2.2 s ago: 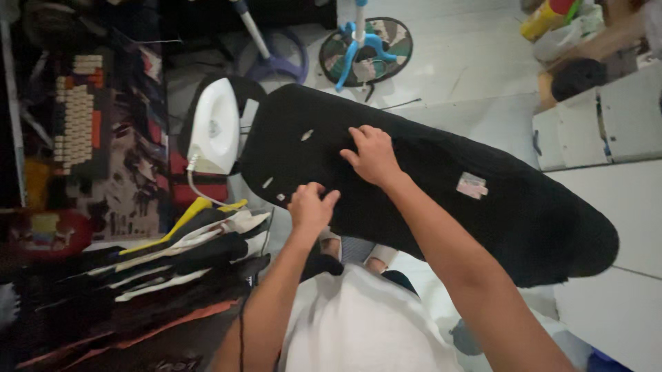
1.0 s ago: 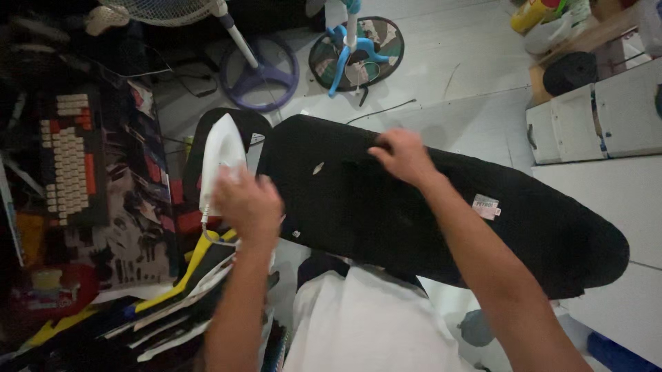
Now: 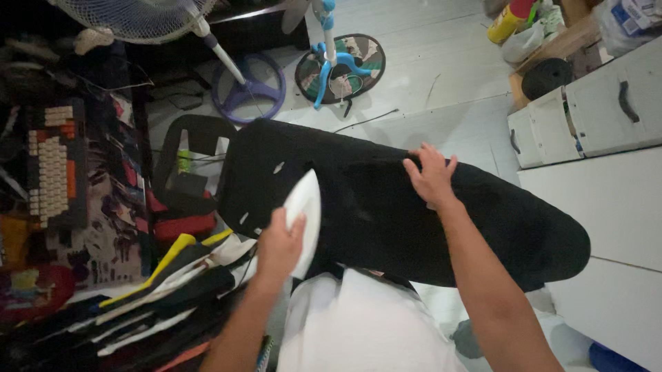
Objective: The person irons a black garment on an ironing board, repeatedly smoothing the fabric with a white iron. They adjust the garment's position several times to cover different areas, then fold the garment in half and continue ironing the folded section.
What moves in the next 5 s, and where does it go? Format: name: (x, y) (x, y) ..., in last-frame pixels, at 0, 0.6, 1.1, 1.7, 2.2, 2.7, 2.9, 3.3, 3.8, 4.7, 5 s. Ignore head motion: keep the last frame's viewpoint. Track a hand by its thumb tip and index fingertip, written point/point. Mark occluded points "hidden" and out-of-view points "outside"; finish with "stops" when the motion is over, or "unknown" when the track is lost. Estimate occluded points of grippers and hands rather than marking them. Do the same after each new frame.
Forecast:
white iron: (301, 222) (315, 186) (339, 194) (343, 189) (301, 181) (341, 192) (352, 176) (297, 185) (330, 180) (356, 217) (370, 200)
left hand: (300, 217)/(288, 215) (322, 175)/(306, 178) (350, 186)/(333, 185) (358, 188)/(341, 185) (309, 167)/(292, 170) (354, 188)/(338, 185) (367, 174)/(349, 172) (302, 174)/(286, 174) (341, 171)/(324, 172) (374, 218)/(355, 215) (393, 199)/(374, 200)
right hand: (407, 163)/(412, 155) (414, 169)/(422, 166) (416, 169)/(423, 168) (414, 169)/(422, 166) (419, 165)/(423, 165) (419, 163)/(425, 162) (420, 165)/(425, 163) stops

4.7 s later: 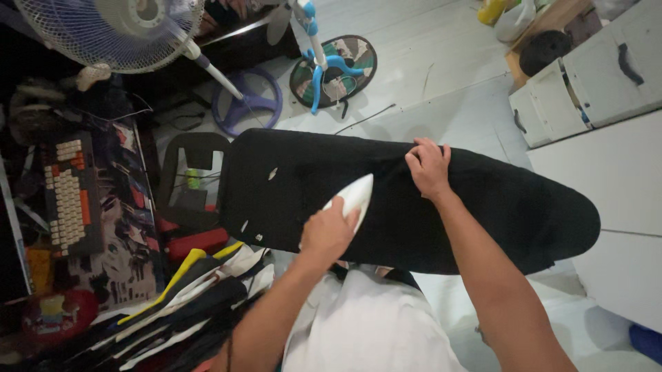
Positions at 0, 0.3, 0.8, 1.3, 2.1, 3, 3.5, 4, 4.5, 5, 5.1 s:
white iron: (343, 210) (358, 194) (369, 208) (373, 207) (373, 236) (371, 224) (383, 205) (304, 241) (333, 183) (283, 174) (266, 177)
black garment: (422, 210) (418, 210) (417, 207) (416, 207) (415, 209) (415, 210) (415, 210) (420, 216) (410, 207) stops
left hand: (356, 208)/(339, 208) (375, 188)/(357, 192) (375, 198)/(357, 204) (378, 191)/(361, 197) (376, 226)/(358, 229) (379, 218)/(362, 220) (394, 193)/(376, 192) (315, 235)/(299, 238) (349, 171)/(332, 172) (296, 161)/(280, 166) (276, 162)/(260, 169)
right hand: (409, 155)/(410, 155) (408, 155)/(411, 155) (408, 154)/(411, 154) (407, 154)/(411, 155) (408, 149)/(410, 148) (414, 145)/(415, 147) (411, 146)/(408, 141) (394, 176)/(395, 166) (367, 202)/(369, 183) stops

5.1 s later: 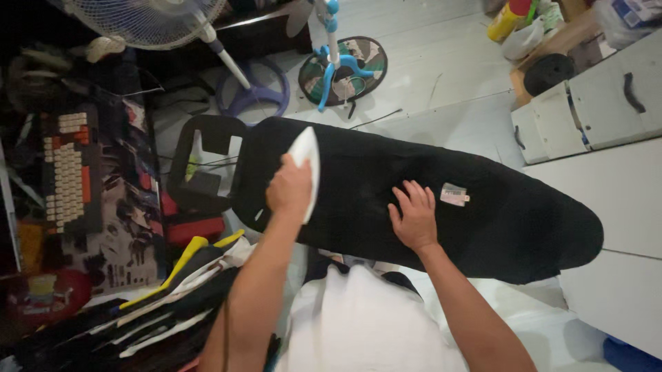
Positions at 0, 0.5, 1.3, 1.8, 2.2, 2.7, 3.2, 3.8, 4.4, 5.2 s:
white iron: (302, 175) (194, 162) (218, 169) (218, 169) (218, 169) (218, 169) (218, 169) (218, 169) (218, 169) (200, 161)
black garment: (432, 215) (433, 206) (469, 221) (469, 226) (379, 204) (358, 201) (359, 202) (356, 198) (363, 197) (346, 191)
left hand: (307, 160)/(288, 165) (190, 144)/(177, 149) (444, 219)/(440, 197) (404, 206)/(391, 206) (302, 182)/(289, 183) (368, 201)/(366, 201) (440, 233)/(434, 224) (418, 188)/(419, 188) (409, 155)/(404, 149) (197, 162)/(175, 149)
right hand: (391, 206)/(395, 188) (392, 203)/(396, 185) (459, 227)/(471, 210) (514, 239)/(539, 230) (444, 214)/(464, 195) (464, 217)/(472, 204) (464, 198)/(463, 199) (463, 203)/(467, 198) (464, 196)/(472, 187) (370, 176)/(380, 158)

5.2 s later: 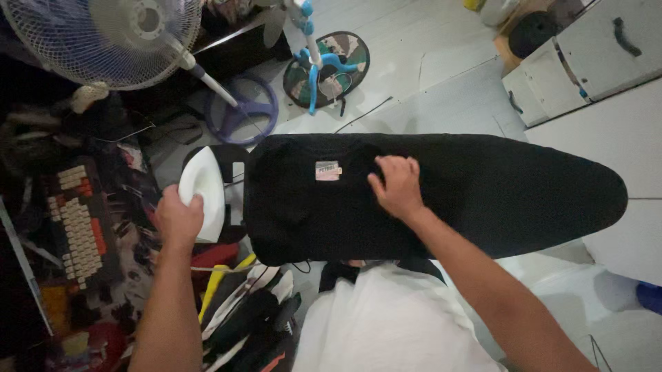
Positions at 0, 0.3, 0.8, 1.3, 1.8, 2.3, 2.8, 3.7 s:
white iron: (201, 195) (233, 195) (350, 194) (370, 185) (392, 185) (413, 217) (433, 218) (449, 207)
black garment: (350, 199) (339, 202) (345, 202) (351, 198) (358, 198) (366, 203) (371, 207) (378, 206)
left hand: (198, 195)/(175, 186) (247, 199)/(231, 197) (366, 191)/(352, 193) (380, 172)/(364, 173) (399, 167)/(381, 168) (417, 204)/(398, 207) (429, 198)/(408, 198) (434, 184)/(412, 185)
right hand: (372, 179)/(379, 159) (373, 150)/(379, 144) (375, 146)/(381, 146) (422, 168)/(428, 170) (424, 164)/(430, 166) (455, 185)/(463, 188) (462, 190)/(470, 191) (462, 189)/(469, 190)

